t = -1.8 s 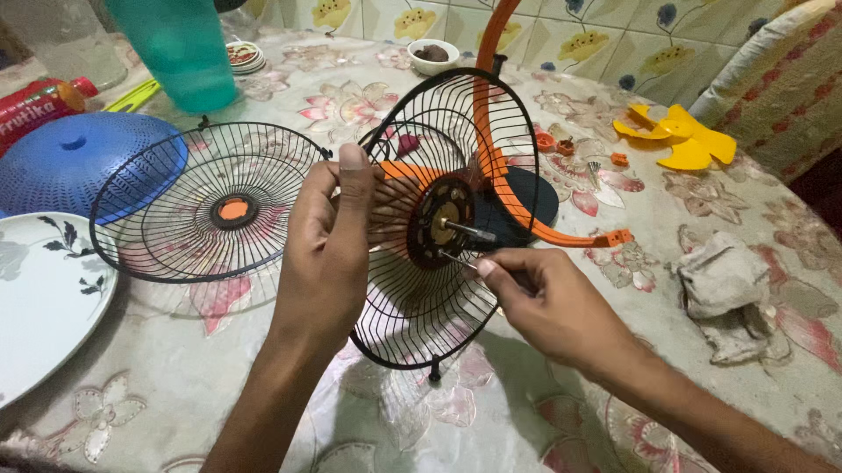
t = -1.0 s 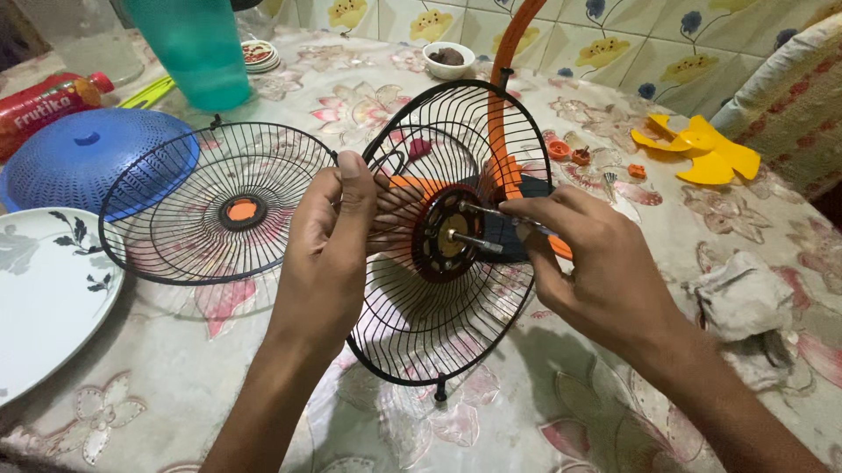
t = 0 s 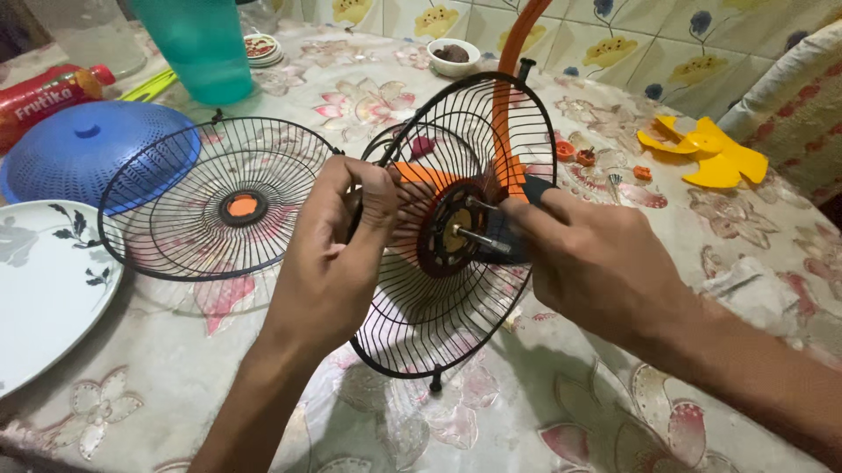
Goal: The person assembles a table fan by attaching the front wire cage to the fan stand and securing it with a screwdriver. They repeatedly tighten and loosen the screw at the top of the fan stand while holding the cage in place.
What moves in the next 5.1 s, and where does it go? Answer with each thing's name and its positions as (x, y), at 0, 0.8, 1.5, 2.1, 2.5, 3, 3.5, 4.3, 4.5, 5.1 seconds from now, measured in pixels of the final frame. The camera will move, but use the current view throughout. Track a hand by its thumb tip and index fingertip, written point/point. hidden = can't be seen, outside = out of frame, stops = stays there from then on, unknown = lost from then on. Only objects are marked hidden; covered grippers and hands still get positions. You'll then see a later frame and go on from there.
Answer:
black wire fan cage with motor: (454, 229) (449, 232) (418, 171) (431, 203) (441, 106) (463, 57) outside (520, 7) (547, 42) (514, 105)
orange fan stand with black base: (510, 187) (510, 187) (510, 187) (510, 187) (510, 187) (511, 192) (491, 190) (490, 193) (491, 191) (478, 200)
small screwdriver: (497, 209) (635, 203) (628, 236) (636, 248) stops
left hand: (385, 180)/(391, 198) (371, 158)/(385, 181) (292, 133)/(318, 124) (319, 140)/(320, 122) (237, 35)/(274, 42) outside outside outside outside (385, 10)/(407, 1)
right hand: (528, 246)/(510, 204) (604, 212)/(589, 192) (643, 213)/(641, 193) (517, 197)/(507, 165) (692, 136)/(622, 124) (481, 258)/(490, 275) (497, 225)/(527, 150) (514, 131)/(522, 100) (521, 133)/(523, 109) (531, 125)/(528, 104)

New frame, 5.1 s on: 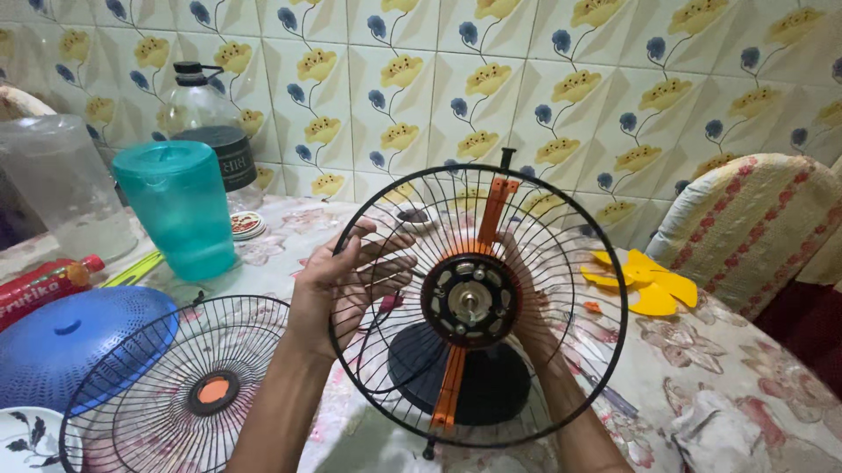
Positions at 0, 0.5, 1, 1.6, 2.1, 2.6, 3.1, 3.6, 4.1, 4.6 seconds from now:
orange fan stand with black base: (458, 355) (458, 371) (464, 368) (465, 359) (465, 364) (462, 357) (451, 369) (452, 369) (452, 367) (451, 375)
left hand: (353, 240)/(372, 228) (362, 250)/(383, 243) (360, 253)/(383, 241) (359, 243)/(382, 238) (369, 246)/(401, 241) (364, 247)/(395, 241) (366, 248)/(396, 244) (369, 249)/(396, 243) (365, 248)/(384, 242) (368, 256)/(382, 244)
right hand: (496, 276)/(491, 257) (491, 263)/(486, 242) (497, 253)/(493, 235) (506, 267)/(500, 247) (497, 274)/(495, 254) (521, 297)/(503, 303) (461, 415)/(458, 430) (464, 421)/(449, 431) (463, 420)/(449, 434) (458, 431)/(435, 452)

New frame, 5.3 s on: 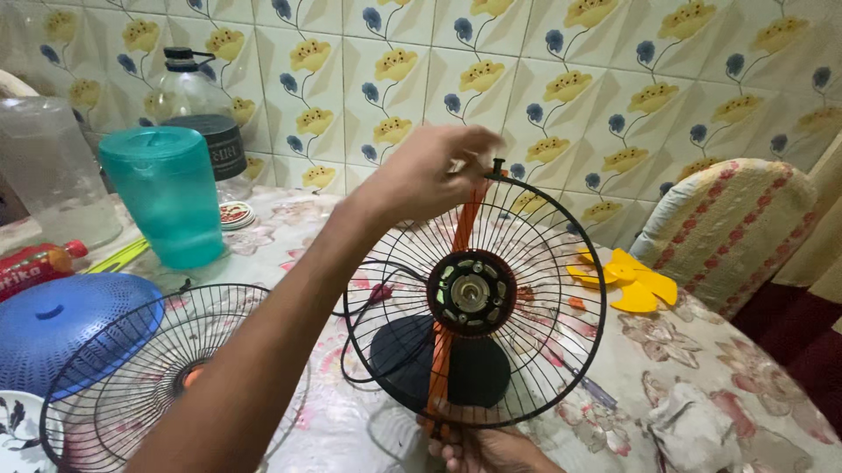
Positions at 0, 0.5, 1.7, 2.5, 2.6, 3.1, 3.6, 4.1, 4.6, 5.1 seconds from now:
left hand: (479, 162)/(494, 148) (479, 172)/(480, 171) (505, 173)/(493, 176) (471, 198)/(475, 168) (486, 187)/(481, 168) (488, 175)/(484, 153) (485, 179)/(485, 156) (484, 184)/(473, 150) (479, 191)/(464, 169) (482, 193)/(469, 172)

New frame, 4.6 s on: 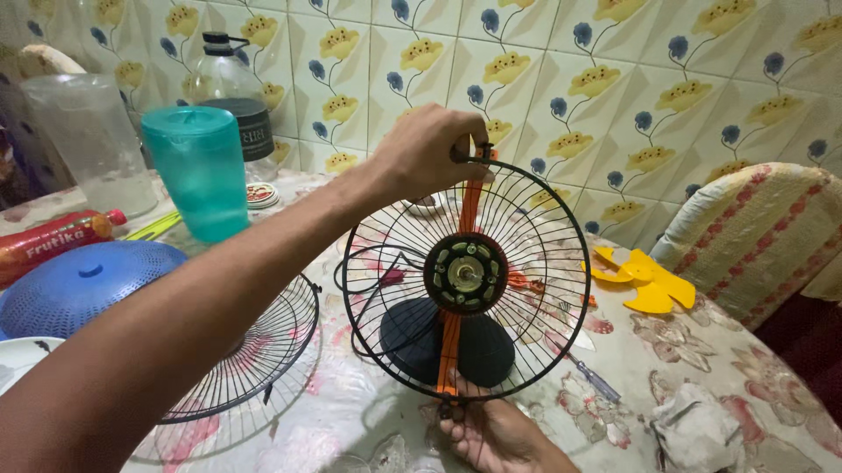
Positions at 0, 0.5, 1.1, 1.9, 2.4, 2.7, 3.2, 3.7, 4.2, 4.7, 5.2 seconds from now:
left hand: (489, 175)/(476, 153) (493, 178)/(481, 156) (488, 153)/(478, 159) (464, 180)/(483, 141) (462, 179)/(482, 147) (464, 186)/(484, 149) (502, 165)/(477, 162) (490, 160)/(493, 150) (493, 149)/(490, 149) (494, 154)/(488, 152) (495, 160)/(489, 154)
right hand: (464, 380)/(444, 401) (463, 379)/(442, 399) (465, 382)/(447, 405) (460, 376)/(435, 402) (461, 378)/(437, 403) (462, 378)/(433, 407) (462, 378)/(431, 405) (465, 379)/(439, 404) (470, 375)/(441, 400) (508, 386)/(482, 409) (596, 312)/(592, 298)

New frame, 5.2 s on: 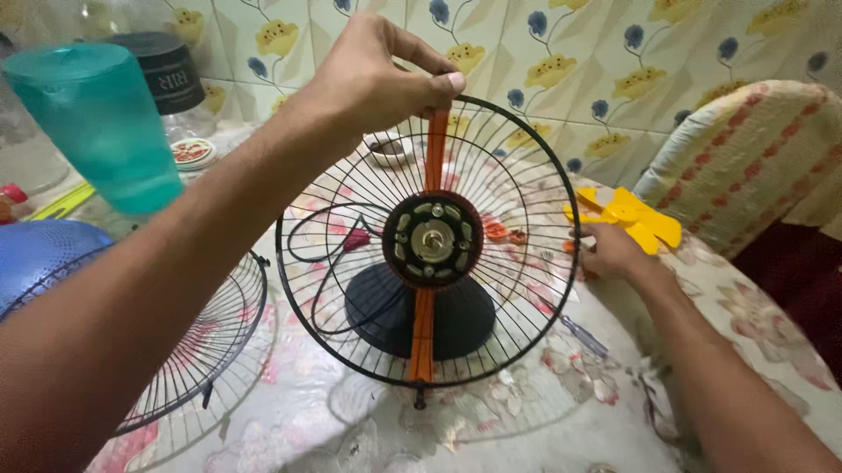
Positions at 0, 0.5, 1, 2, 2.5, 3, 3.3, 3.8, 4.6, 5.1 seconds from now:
small orange plastic clip: (570, 246) (569, 244) (595, 132) (377, 32) (379, 39) (394, 41) (415, 54) (436, 47) (463, 74) (465, 78)
left hand: (455, 84)/(448, 77) (457, 84)/(448, 76) (449, 81)/(445, 79) (436, 51)/(448, 78) (435, 88)/(451, 80) (437, 88)/(449, 78) (443, 88)/(446, 82) stops
right hand: (579, 257)/(575, 242) (585, 255)/(584, 247) (626, 139)/(617, 127) (454, 78)/(458, 65) (457, 76)/(464, 71) (461, 79)/(463, 65) (464, 77)/(468, 69) (465, 76)/(470, 68) (611, 238)/(603, 238) (558, 264)/(551, 244)

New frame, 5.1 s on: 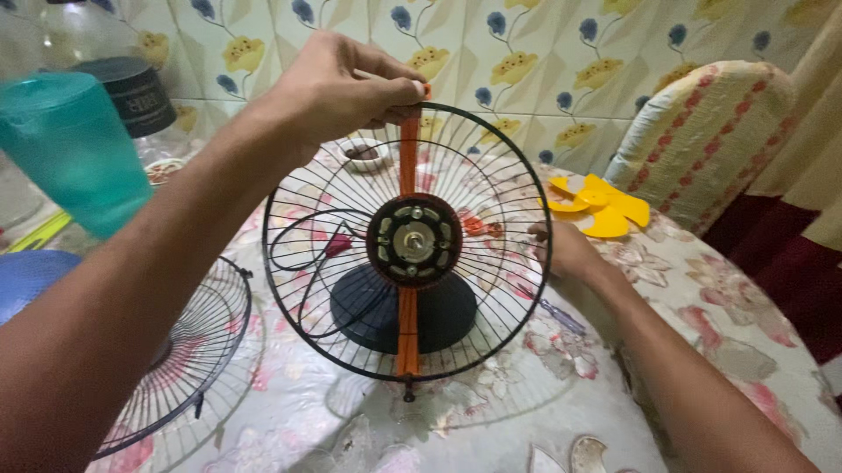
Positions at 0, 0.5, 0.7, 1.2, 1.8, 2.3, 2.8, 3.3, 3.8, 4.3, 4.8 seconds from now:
orange fan stand with black base: (407, 302) (404, 301) (399, 305) (395, 303) (390, 305) (388, 304) (386, 306) (385, 306) (386, 304) (390, 301) (393, 301)
small metal screw: hidden hidden (580, 97) (418, 82) (407, 86) (413, 92) (412, 88) (407, 91) (408, 89) stops
right hand: (538, 251)/(531, 232) (561, 222)/(553, 217) (599, 101)/(598, 96) (427, 87)/(420, 72) (416, 91)/(414, 85) (416, 95)/(426, 96) (424, 102)/(427, 80) (414, 99)/(419, 92) (420, 97)/(418, 87) (417, 92)/(417, 89) (417, 87)/(428, 87)

